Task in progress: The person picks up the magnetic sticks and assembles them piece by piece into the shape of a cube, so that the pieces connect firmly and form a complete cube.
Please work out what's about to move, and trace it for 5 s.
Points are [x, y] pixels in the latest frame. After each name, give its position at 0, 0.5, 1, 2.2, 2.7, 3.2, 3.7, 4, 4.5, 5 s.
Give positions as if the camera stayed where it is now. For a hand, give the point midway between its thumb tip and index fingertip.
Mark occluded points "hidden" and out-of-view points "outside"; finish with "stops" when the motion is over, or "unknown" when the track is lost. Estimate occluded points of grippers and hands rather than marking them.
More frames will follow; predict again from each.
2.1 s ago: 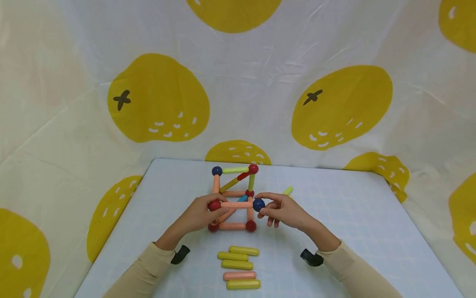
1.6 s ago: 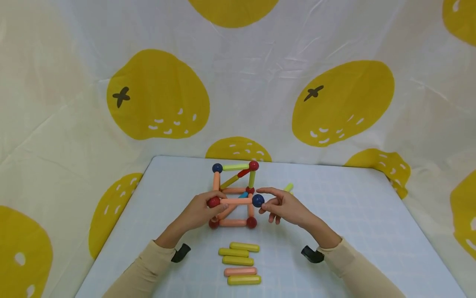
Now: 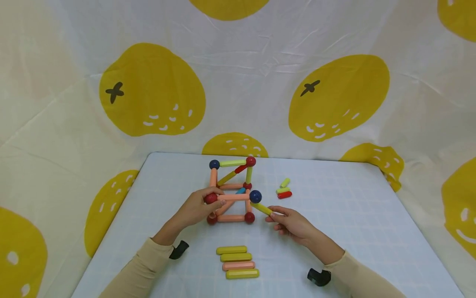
magnetic stick-and-ball cube frame: [232, 190] [232, 190] [232, 190] [235, 175] stops
long yellow magnetic stick: [263, 209] [264, 208] [256, 210] [255, 190] [256, 186] stops
short red magnetic stick: [284, 195] [284, 195] [284, 195] [284, 195] [283, 195] [284, 195] [279, 196] [267, 197] [237, 190] [233, 189]
left hand: [224, 201] [223, 201] [224, 202] [228, 184] [226, 180] [224, 180] [225, 180] [225, 181] stops
right hand: [269, 213] [268, 214] [253, 217] [252, 201] [282, 189] [289, 193] [283, 196] [271, 197] [239, 191] [230, 190]

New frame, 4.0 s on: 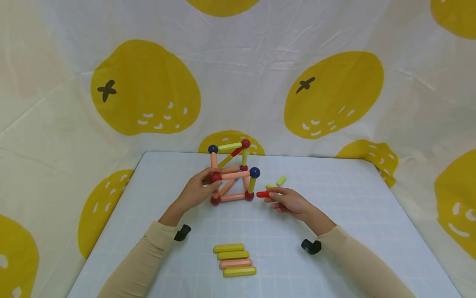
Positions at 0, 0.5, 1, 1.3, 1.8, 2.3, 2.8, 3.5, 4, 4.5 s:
long yellow magnetic stick: [228, 248] [228, 248] [228, 248] [228, 248] [228, 248] [228, 248] [240, 223] [250, 215] [248, 214] [251, 198]
long yellow magnetic stick: [233, 255] [233, 255] [233, 255] [233, 255] [233, 255] [234, 255] [245, 228] [249, 220] stops
long pink magnetic stick: [235, 263] [235, 263] [235, 263] [235, 263] [235, 263] [236, 263] [247, 234] [254, 225] stops
long yellow magnetic stick: [239, 272] [239, 272] [239, 272] [239, 272] [239, 272] [239, 271] [248, 241] [256, 231] stops
short red magnetic stick: [263, 195] [233, 188] stops
right hand: [267, 195] [235, 189] [227, 189] [229, 194] [245, 230] [234, 265] [243, 236] [263, 208] [255, 214] [257, 203]

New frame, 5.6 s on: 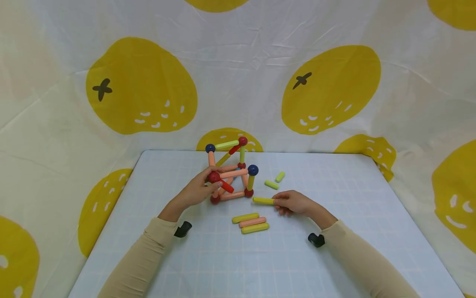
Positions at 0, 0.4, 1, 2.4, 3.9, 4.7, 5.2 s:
long yellow magnetic stick: [265, 201] [269, 203] [266, 200] [246, 196] [238, 189] stops
left hand: [222, 180] [223, 179] [222, 180] [223, 179] [223, 180] [218, 178] [214, 195]
right hand: [272, 203] [276, 200] [265, 202] [254, 201] [242, 195] [253, 195] [250, 195]

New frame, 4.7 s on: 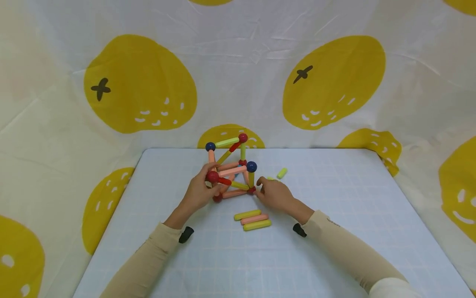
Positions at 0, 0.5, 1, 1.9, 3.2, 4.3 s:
long yellow magnetic stick: [251, 180] [250, 181] [236, 192] [216, 192] stops
long yellow magnetic stick: [239, 185] [238, 186] [223, 191] [210, 187] hidden hidden
long yellow magnetic stick: [247, 214] [247, 214] [247, 214] hidden [239, 216] [231, 187]
short red magnetic stick: [225, 181] [222, 181] [208, 178] [205, 167] hidden hidden
left hand: [219, 176] [215, 193] [203, 185] [203, 165] [218, 177] [216, 181]
right hand: [255, 193] [251, 192] [238, 205] [222, 206] [247, 216] [242, 191]

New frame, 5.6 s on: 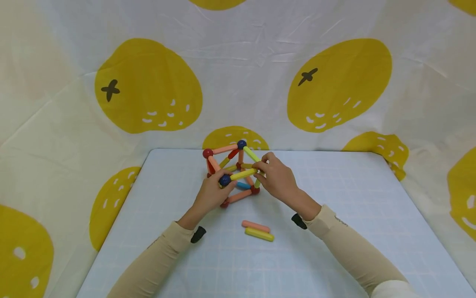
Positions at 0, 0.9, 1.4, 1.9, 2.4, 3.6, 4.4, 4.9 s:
long yellow magnetic stick: [243, 174] [237, 175] [232, 174] stops
short lime-green magnetic stick: [279, 183] [279, 183] [279, 183] [279, 183] [276, 183] [223, 195] stops
left hand: [234, 181] [228, 180] [221, 178] [221, 177] [219, 177] [215, 178] [214, 194] [220, 199]
right hand: [253, 174] [246, 176] [255, 175] [290, 183] [279, 185] [225, 197] [222, 200] [221, 201]

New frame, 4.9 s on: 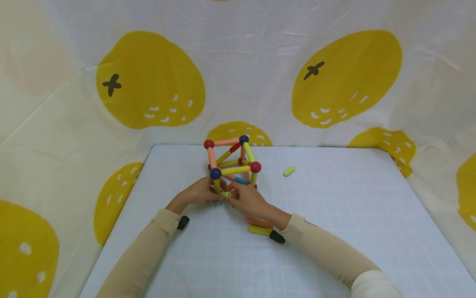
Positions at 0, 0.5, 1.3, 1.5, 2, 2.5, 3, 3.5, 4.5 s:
long pink magnetic stick: [258, 222] [258, 222] [245, 223] [245, 208] [240, 194] [237, 190] [241, 182] stops
left hand: [223, 195] [224, 195] [224, 194] [224, 194] [225, 194] [225, 194] [225, 188] [223, 189] [216, 164]
right hand: [224, 198] [258, 209] [255, 227] [254, 215] [250, 200] [239, 191] [238, 186] [239, 182] [289, 171]

